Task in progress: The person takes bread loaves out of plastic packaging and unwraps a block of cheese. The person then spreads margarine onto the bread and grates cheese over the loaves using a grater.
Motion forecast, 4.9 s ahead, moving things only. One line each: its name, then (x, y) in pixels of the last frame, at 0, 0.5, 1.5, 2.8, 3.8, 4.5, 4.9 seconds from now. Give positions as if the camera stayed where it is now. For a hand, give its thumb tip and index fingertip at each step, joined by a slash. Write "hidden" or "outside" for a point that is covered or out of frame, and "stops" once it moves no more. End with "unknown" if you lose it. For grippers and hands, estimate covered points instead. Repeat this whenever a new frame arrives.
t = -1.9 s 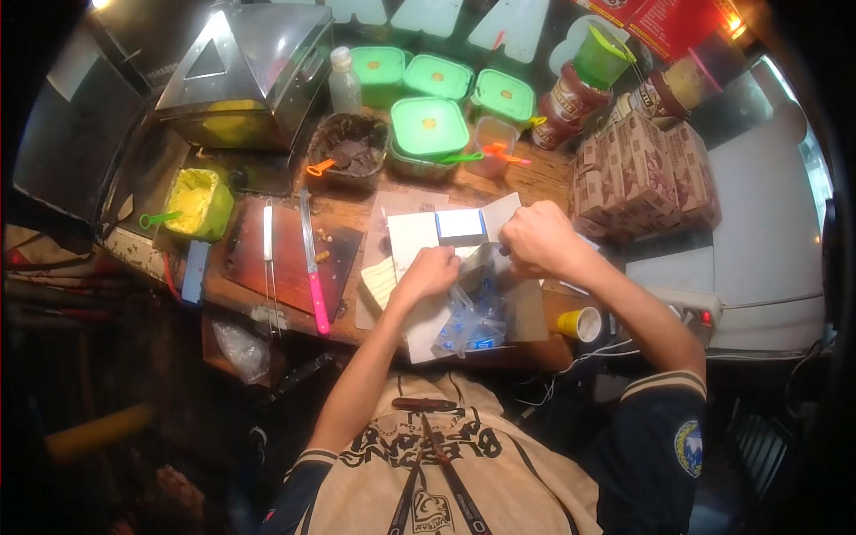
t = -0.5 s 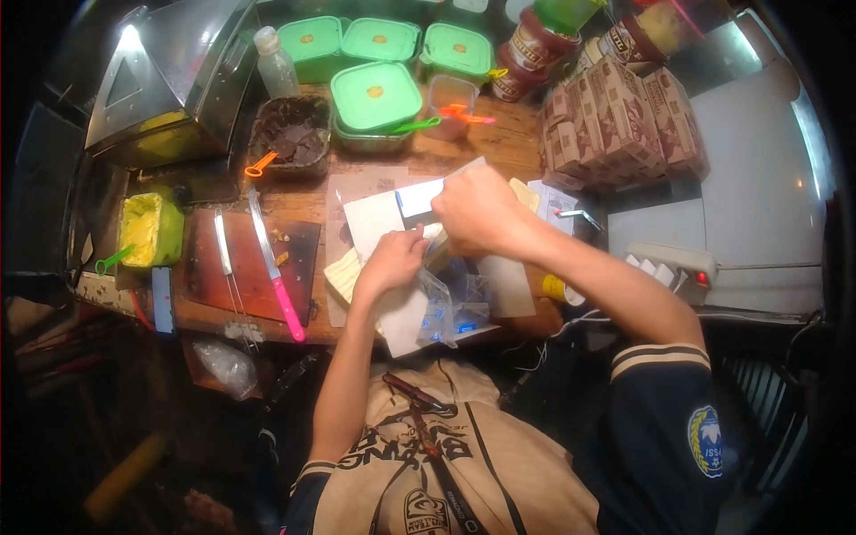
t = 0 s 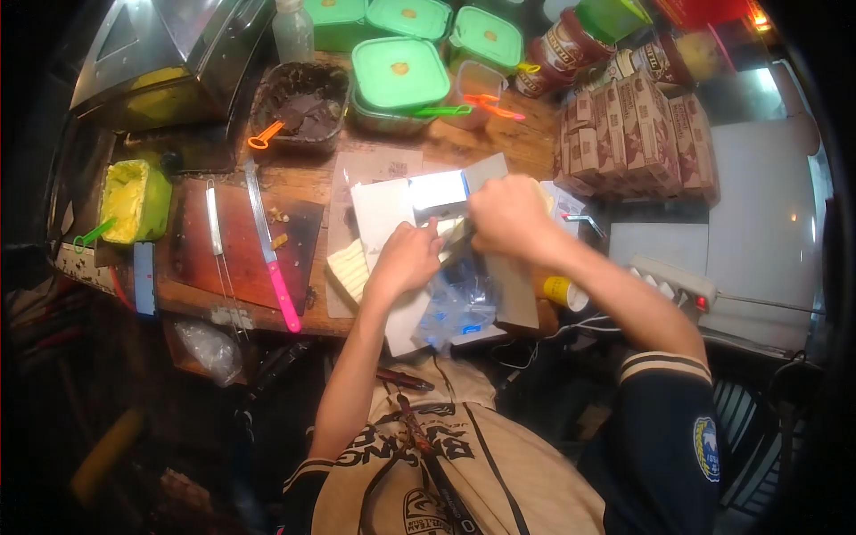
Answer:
blue cardboard cheese box: (445, 254) (440, 258) (443, 273) (456, 278) (446, 273) (337, 421) (346, 352)
clear and blue plastic cheese wrapper: (457, 301) (444, 308) (460, 309) (457, 312) (451, 317) (351, 443) (352, 363)
metal scraper: (457, 238) (439, 249) (451, 255) (456, 252) (467, 256) (160, 322) (64, 315)
left hand: (435, 240)/(433, 231) (429, 242)/(429, 230) (437, 244)/(432, 234) (440, 237)/(436, 236) (435, 240)/(434, 237) (220, 399)/(232, 362) (81, 315)/(87, 314)
right hand: (481, 232)/(485, 225) (455, 247)/(462, 249) (467, 248)/(473, 240) (455, 238)/(459, 229) (504, 241)/(509, 236) (247, 380)/(244, 368) (390, 326)/(392, 314)

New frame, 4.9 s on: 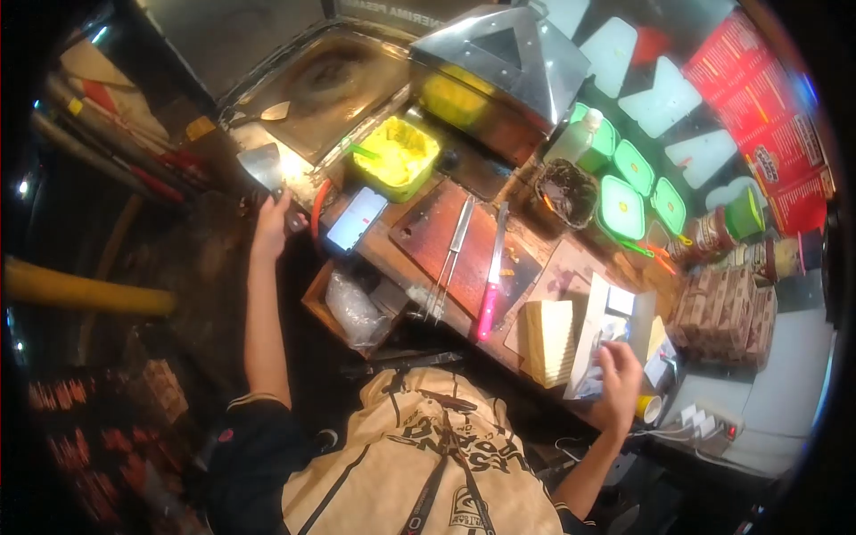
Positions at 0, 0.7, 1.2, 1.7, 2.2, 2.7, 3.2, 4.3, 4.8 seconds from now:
blue cardboard cheese box: (610, 341) (614, 344) (629, 350) (620, 352) (614, 353) (625, 358) (617, 350) (600, 340) (610, 348)
clear and blue plastic cheese wrapper: (605, 350) (609, 357) (622, 373) (606, 378) (606, 384) (626, 372) (625, 373) (609, 345) (619, 349)
cut block of cheese: hidden hidden (622, 331) (624, 337) (644, 364) (670, 352) (662, 347) (649, 348) (650, 348)
left hand: (290, 191)/(292, 195) (298, 178)/(299, 173) (631, 338)/(630, 326) (617, 324)/(609, 320) (621, 323)/(609, 318) (597, 342)/(603, 321) (616, 383)/(631, 363) (602, 377)/(603, 373) (611, 391)/(623, 371)
right hand: (602, 350)/(600, 346) (619, 344)/(617, 347) (616, 335)/(613, 344) (618, 338)/(617, 343) (644, 375)/(642, 370) (671, 361)/(672, 349) (661, 351)/(663, 345) (652, 352)/(653, 357) (659, 381)/(663, 371)

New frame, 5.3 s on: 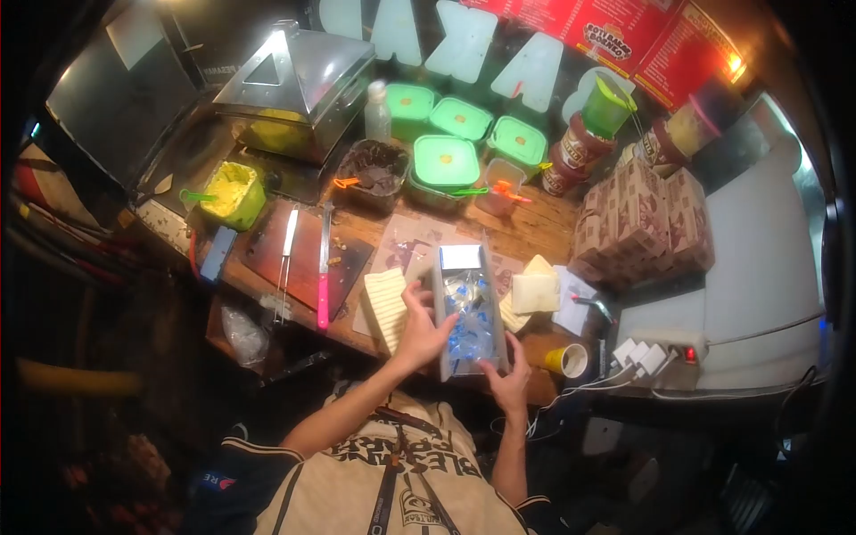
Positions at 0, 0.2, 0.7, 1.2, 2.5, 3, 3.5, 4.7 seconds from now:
ridged bread loaf: (387, 305) (387, 305) (387, 305) (387, 305) (387, 305) (399, 308) (417, 302) (413, 312)
left hand: (460, 315)/(423, 282) (479, 332)/(473, 307) (477, 287)/(437, 257) (479, 263)/(444, 233) (357, 381)/(378, 357) (402, 303)/(389, 290) (402, 285)/(396, 276) (219, 248)/(209, 243)
right hand: (483, 361)/(507, 333) (483, 359)/(501, 333) (468, 366)/(492, 349) (467, 365)/(521, 350) unknown

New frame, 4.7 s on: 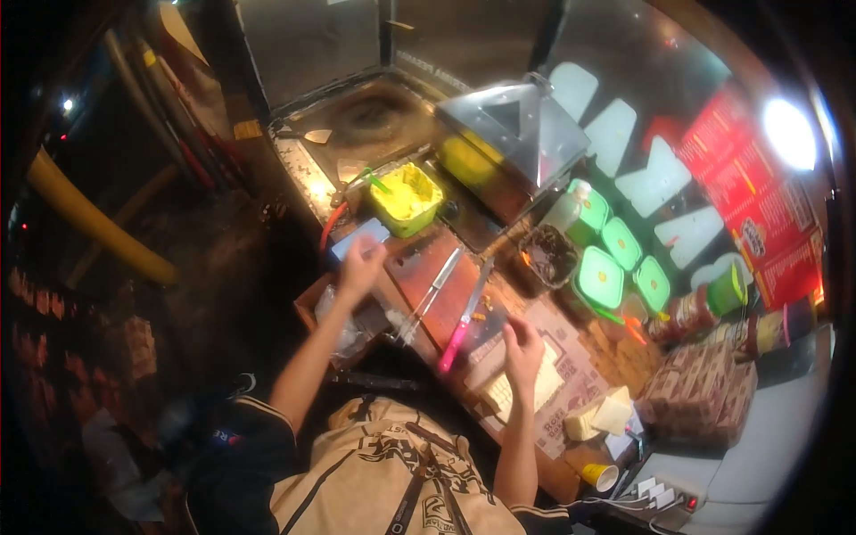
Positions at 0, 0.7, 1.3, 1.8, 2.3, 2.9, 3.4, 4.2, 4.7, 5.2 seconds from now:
green plastic spreader: (379, 183) (417, 197) (406, 175) (448, 191) (580, 406) (535, 422) (528, 430) (548, 392) (555, 393) (517, 423)
left hand: (385, 250)/(375, 237) (395, 210)/(392, 202) (387, 234)/(380, 219) (389, 254)/(382, 239) (495, 374)/(498, 346) (527, 383)/(527, 352) (529, 384)/(531, 355) (524, 380)/(527, 365) stops
right hand: (507, 325)/(508, 317) (425, 201)/(430, 200) (410, 175)/(412, 176) (470, 202)/(468, 203) (583, 428)/(588, 420) (550, 444)/(548, 440) (544, 450)/(543, 444) (554, 422)/(554, 410) (556, 425)/(558, 414) (527, 457)/(528, 445)

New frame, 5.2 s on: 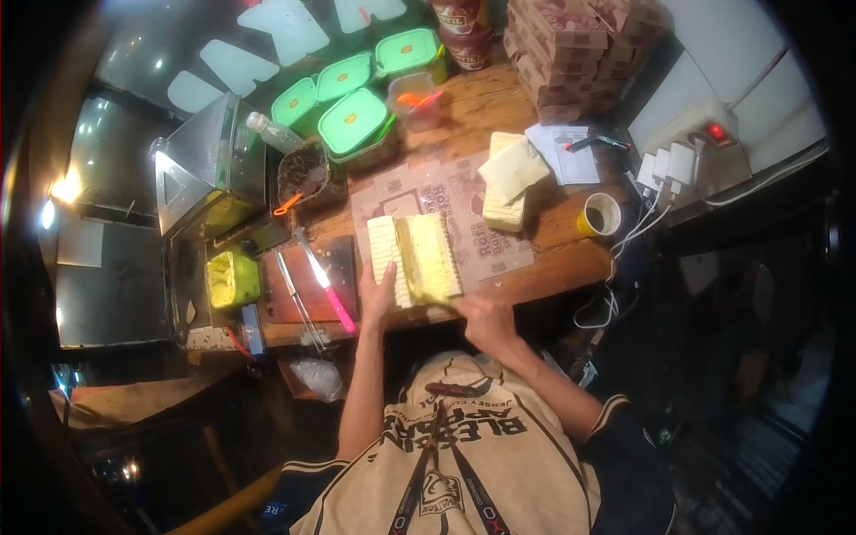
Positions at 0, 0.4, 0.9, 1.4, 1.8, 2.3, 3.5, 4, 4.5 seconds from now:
ridged bread loaf: (413, 259) (426, 252) (419, 257) (421, 258) (420, 256) (425, 253) (426, 250) (422, 289) (422, 252)
green plastic spreader: (433, 297) (498, 289) (432, 227) (440, 254) (446, 307) (462, 273) (465, 268) (207, 259) (192, 276)
left hand: (393, 264)/(386, 255) (436, 264)/(405, 235) (385, 271)/(406, 251) (378, 261)/(403, 245) (378, 257)/(401, 241) (388, 258)/(403, 240) (385, 259)/(398, 238) (371, 272)/(382, 250) (387, 266)/(394, 245)
right hand: (476, 311)/(461, 302) (521, 307)/(519, 297) (464, 246)/(454, 237) (467, 263)/(454, 259) (480, 316)/(463, 310) (482, 278)/(471, 278) (473, 305)/(448, 292) (165, 296)/(169, 280) (442, 230)/(432, 225)

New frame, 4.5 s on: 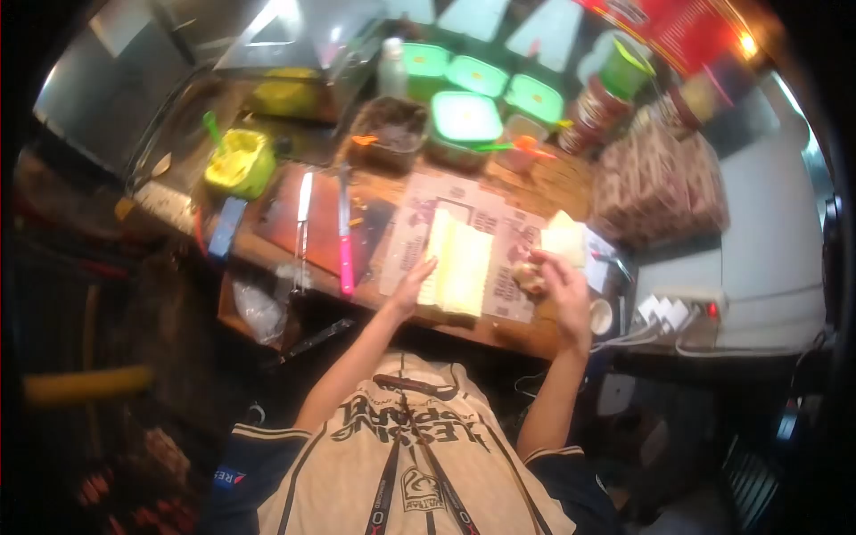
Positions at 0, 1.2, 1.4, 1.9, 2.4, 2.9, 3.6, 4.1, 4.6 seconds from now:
cut block of cheese: (564, 242) (564, 242) (564, 242) (564, 242) (560, 249) (565, 249) (611, 314) (600, 295) (507, 281)
ridged bread loaf: (456, 263) (436, 259) (436, 264) (446, 268) stops
flat metal grater: hidden hidden hidden hidden hidden hidden (644, 75) (626, 126) (485, 266)
left hand: (438, 259)/(445, 244) (459, 271)/(442, 227) (450, 268)/(437, 233) (448, 261)/(429, 221) (515, 214)/(509, 192) (550, 136)/(544, 127) (650, 66)/(653, 74) (604, 171)/(603, 171) (471, 318)/(473, 309)
right hand: (537, 267)/(526, 257) (463, 284)/(471, 268) (475, 285)/(481, 269) (520, 288)/(527, 280) (565, 250)/(585, 243) (568, 250)/(580, 241) (626, 316)/(620, 293) (629, 310)/(620, 274) (523, 286)/(543, 262)

